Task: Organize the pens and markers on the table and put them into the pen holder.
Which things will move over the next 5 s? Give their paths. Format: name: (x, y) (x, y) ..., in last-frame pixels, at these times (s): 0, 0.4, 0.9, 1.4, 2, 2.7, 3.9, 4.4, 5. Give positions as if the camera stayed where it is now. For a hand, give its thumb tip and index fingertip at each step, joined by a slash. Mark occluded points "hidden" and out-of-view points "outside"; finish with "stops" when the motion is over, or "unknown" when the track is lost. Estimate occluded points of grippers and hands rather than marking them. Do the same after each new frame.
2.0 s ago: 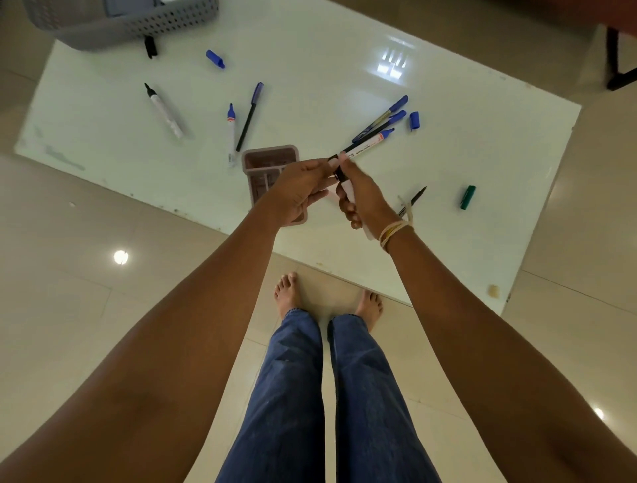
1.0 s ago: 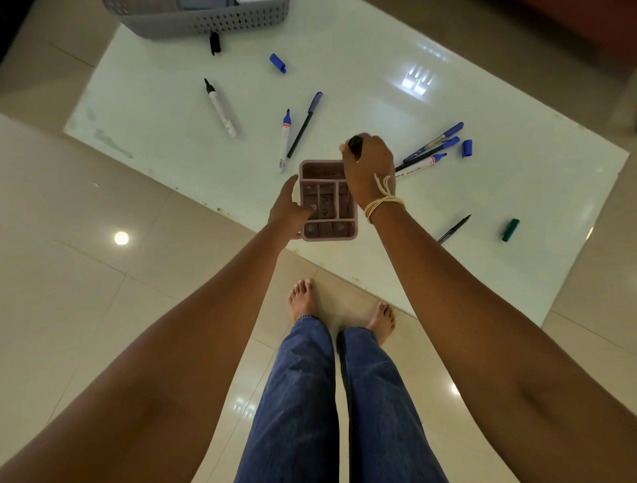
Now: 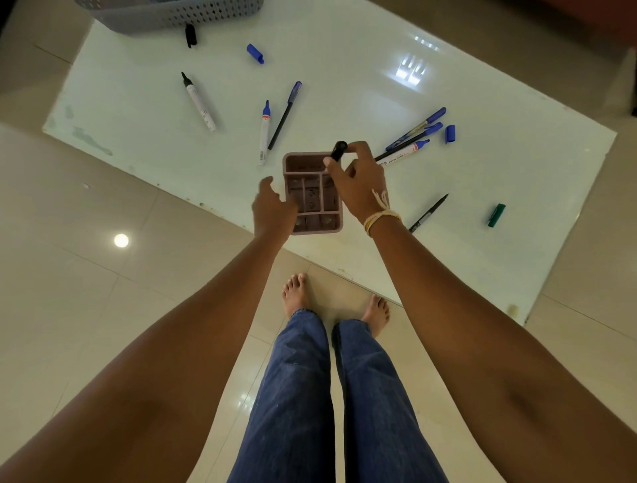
white marker with black cap: (336, 156) (325, 149) stops
thin dark green pen: (427, 214) (427, 214) (427, 194) (447, 199) (433, 198) (421, 187) (386, 177) (324, 155) (329, 164)
green pen cap: (496, 215) (496, 215) (497, 209) (475, 173) (460, 172) (449, 161) (401, 164) (341, 137) (337, 158)
left hand: (290, 195)/(274, 177) (372, 200)/(374, 197) (411, 198)/(405, 184) (436, 204)/(436, 198) (425, 208)/(425, 201) (415, 199)/(414, 191) (388, 177)/(386, 185) (294, 198)/(283, 184) (311, 200)/(293, 189)
right hand: (335, 158)/(346, 155) (446, 209)/(445, 205) (497, 208)/(503, 213) (481, 174)/(476, 171) (467, 177)/(460, 171) (459, 167)/(460, 158) (407, 164)/(413, 153) (335, 144)/(339, 133) (410, 149)/(404, 143)

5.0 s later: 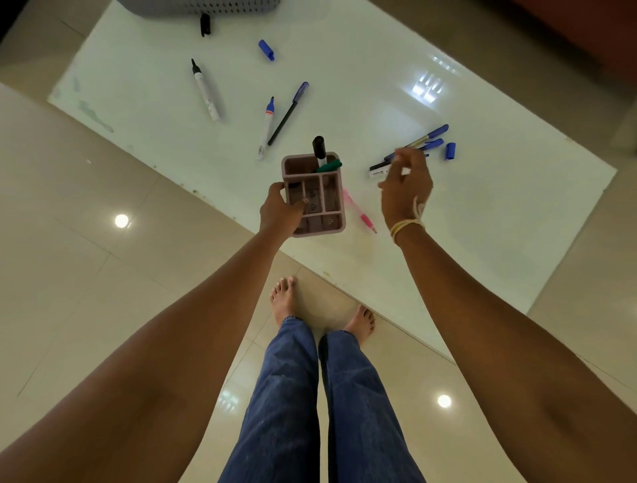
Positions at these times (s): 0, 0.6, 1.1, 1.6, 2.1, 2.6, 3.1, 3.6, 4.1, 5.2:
pink pen holder: (314, 194) (324, 187) (324, 186) (314, 193) (312, 196) (312, 196) (312, 196) (312, 196) (315, 197) (301, 187)
white marker with blue tip: (383, 170) (396, 168) (456, 144) (363, 194) (292, 202) (273, 199) (273, 199) (293, 188) (339, 225) (335, 186)
blue marker cap: (450, 150) (450, 150) (446, 146) (343, 187) (275, 193) (250, 184) (259, 191) (284, 173) (342, 224) (336, 175)
left hand: (303, 201)/(287, 188) (323, 196)/(295, 196) (323, 196)/(296, 191) (295, 196)/(297, 204) (270, 181)/(283, 188) (246, 169)/(257, 183) (257, 174)/(274, 186) (276, 185)/(278, 197) (311, 230)/(290, 214) (310, 211)/(304, 213)
right hand: (406, 162)/(401, 154) (405, 157)/(409, 167) (444, 150)/(461, 150) (336, 187)/(345, 188) (277, 205)/(284, 194) (270, 199)/(269, 194) (269, 199)/(266, 204) (299, 186)/(297, 195) (335, 232)/(346, 216) (400, 159)/(399, 139)

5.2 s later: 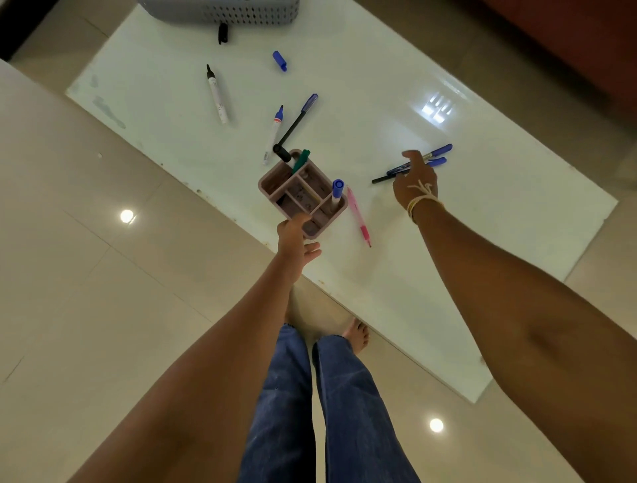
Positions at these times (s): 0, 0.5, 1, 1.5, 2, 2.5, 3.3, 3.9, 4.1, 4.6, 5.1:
pink pen holder: (303, 194) (304, 194) (305, 201) (305, 201) (305, 201) (305, 201) (305, 201) (311, 167) (335, 136) (361, 125) (363, 115)
pair of blue-capped pens: (414, 164) (426, 185) (407, 189) (326, 117) (310, 134) (327, 157) (381, 91) stops
left hand: (310, 219)/(305, 221) (306, 215)/(307, 220) (288, 211)/(279, 224) (296, 169)/(302, 155) (288, 181)/(290, 168) (304, 203)/(307, 189) (271, 201)/(256, 182) (281, 161)/(279, 147) (305, 137)/(303, 121) (332, 150)/(329, 117) (323, 193)/(306, 174)
right hand: (403, 175)/(403, 155) (423, 191)/(437, 187) (401, 189)/(402, 181) (316, 145)/(311, 132) (300, 167)/(289, 155) (318, 139)/(321, 130) (358, 177)/(360, 172) (338, 189)/(331, 172) (365, 154)/(366, 143) (394, 128)/(406, 122) (359, 236)/(369, 231)

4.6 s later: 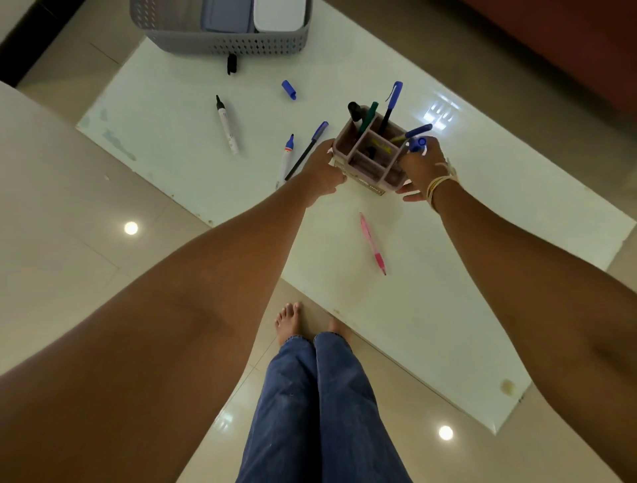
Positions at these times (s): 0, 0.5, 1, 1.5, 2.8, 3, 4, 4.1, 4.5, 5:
pink pen: (372, 244) (367, 242) (368, 158) (404, 122) (400, 128) stops
white marker with blue tip: (285, 159) (285, 159) (285, 159) (285, 159) (284, 149) (266, 137) (253, 128) (254, 127) (334, 112) (381, 152)
blue marker cap: (289, 90) (289, 90) (289, 90) (289, 90) (285, 90) (281, 97) (253, 112) (253, 104) (335, 95) (405, 127)
left hand: (345, 181)/(340, 147) (336, 224)/(318, 203) (330, 210)/(319, 198) (328, 190)/(317, 181) (283, 150)/(276, 151) (265, 140)/(263, 143) (253, 124)/(258, 134) (254, 117)/(256, 129) (307, 127)/(313, 140) (331, 152)/(338, 139)
right hand: (407, 158)/(418, 150) (372, 263)/(382, 257) (386, 176)/(386, 175) (418, 117)/(413, 113) (289, 93)/(284, 88) (280, 94)/(283, 89) (258, 108)/(258, 106) (253, 105)/(252, 98) (329, 99)/(334, 88) (396, 129)/(406, 122)

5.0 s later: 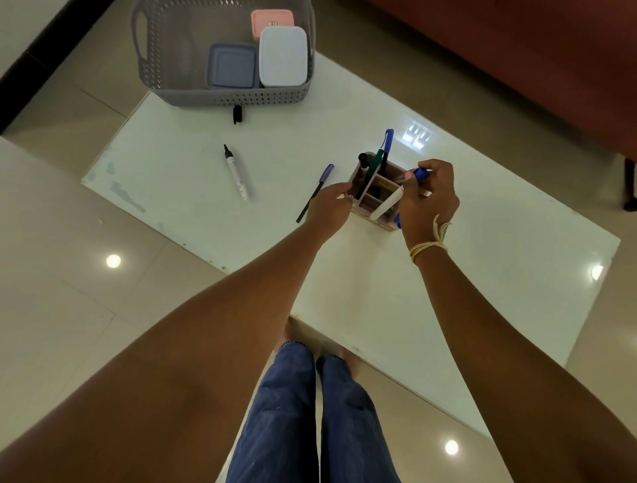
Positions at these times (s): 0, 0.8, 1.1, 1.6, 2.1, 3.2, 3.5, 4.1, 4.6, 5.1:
blue marker cap: (419, 175) (404, 204) stops
white marker with black tip: (236, 172) (236, 172) (236, 172) (236, 172) (249, 181) (310, 191) (348, 195) (453, 184) (418, 192) (405, 215)
black marker cap: (237, 115) (237, 115) (237, 115) (236, 119) (274, 154) (320, 167) (359, 176) (486, 168) (426, 191) (411, 218)
left hand: (346, 198)/(350, 184) (304, 206)/(318, 198) (239, 201)/(248, 190) (223, 166)/(221, 167) (251, 186)/(244, 187) (310, 185)/(315, 197) (351, 190)/(355, 204) (355, 214)/(364, 220) (338, 214)/(344, 226) (302, 217)/(312, 227)
right hand: (409, 176)/(418, 170) (404, 169)/(400, 171) (289, 147)/(280, 149) (236, 123)/(236, 111) (275, 149)/(275, 146) (330, 162)/(321, 154) (364, 166)/(360, 158) (479, 166)/(484, 161) (420, 194)/(426, 187) (342, 195)/(333, 190)

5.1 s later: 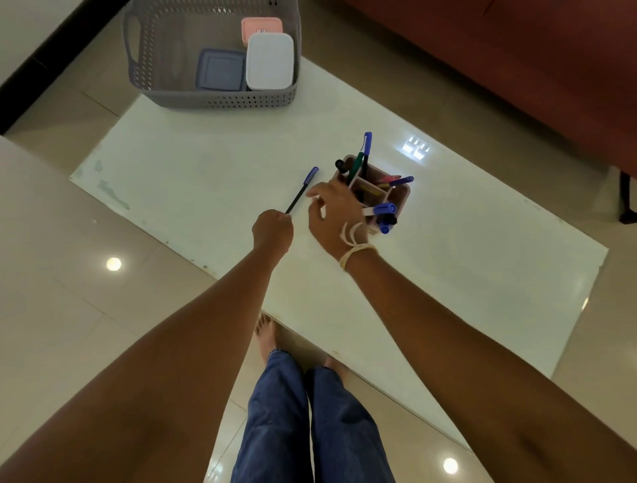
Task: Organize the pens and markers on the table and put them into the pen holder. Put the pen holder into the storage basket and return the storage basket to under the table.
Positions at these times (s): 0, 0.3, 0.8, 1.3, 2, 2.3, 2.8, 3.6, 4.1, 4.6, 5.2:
pink pen holder: (370, 193) (370, 193) (370, 193) (370, 193) (370, 193) (368, 195) (366, 196) (195, 48) (187, 2) (192, 8) (190, 21)
black pen with blue cap: (300, 193) (293, 194) (276, 207) (393, 173) (357, 171) stops
gray perforated storage basket: (213, 50) (213, 50) (213, 50) (213, 50) (213, 50) (213, 50) (213, 50) (213, 50) (213, 50) (217, 42) (226, 59)
left hand: (283, 218)/(293, 228) (248, 220)/(253, 226) (236, 211)/(242, 216) (296, 211)/(298, 217) (323, 186)/(322, 188) (333, 192)/(332, 183) (331, 194)/(329, 194) (142, 23)/(151, 32) (138, 45)/(123, 31) (149, 74)/(150, 60) (153, 88)/(148, 77)
right hand: (319, 195)/(312, 190) (285, 195)/(300, 180) (272, 217)/(281, 198) (383, 174)/(393, 173) (422, 204)/(422, 199) (395, 208)/(392, 199) (391, 203)/(387, 195) (218, 54)/(227, 57) outside outside/(218, 16) (295, 70)/(305, 77)

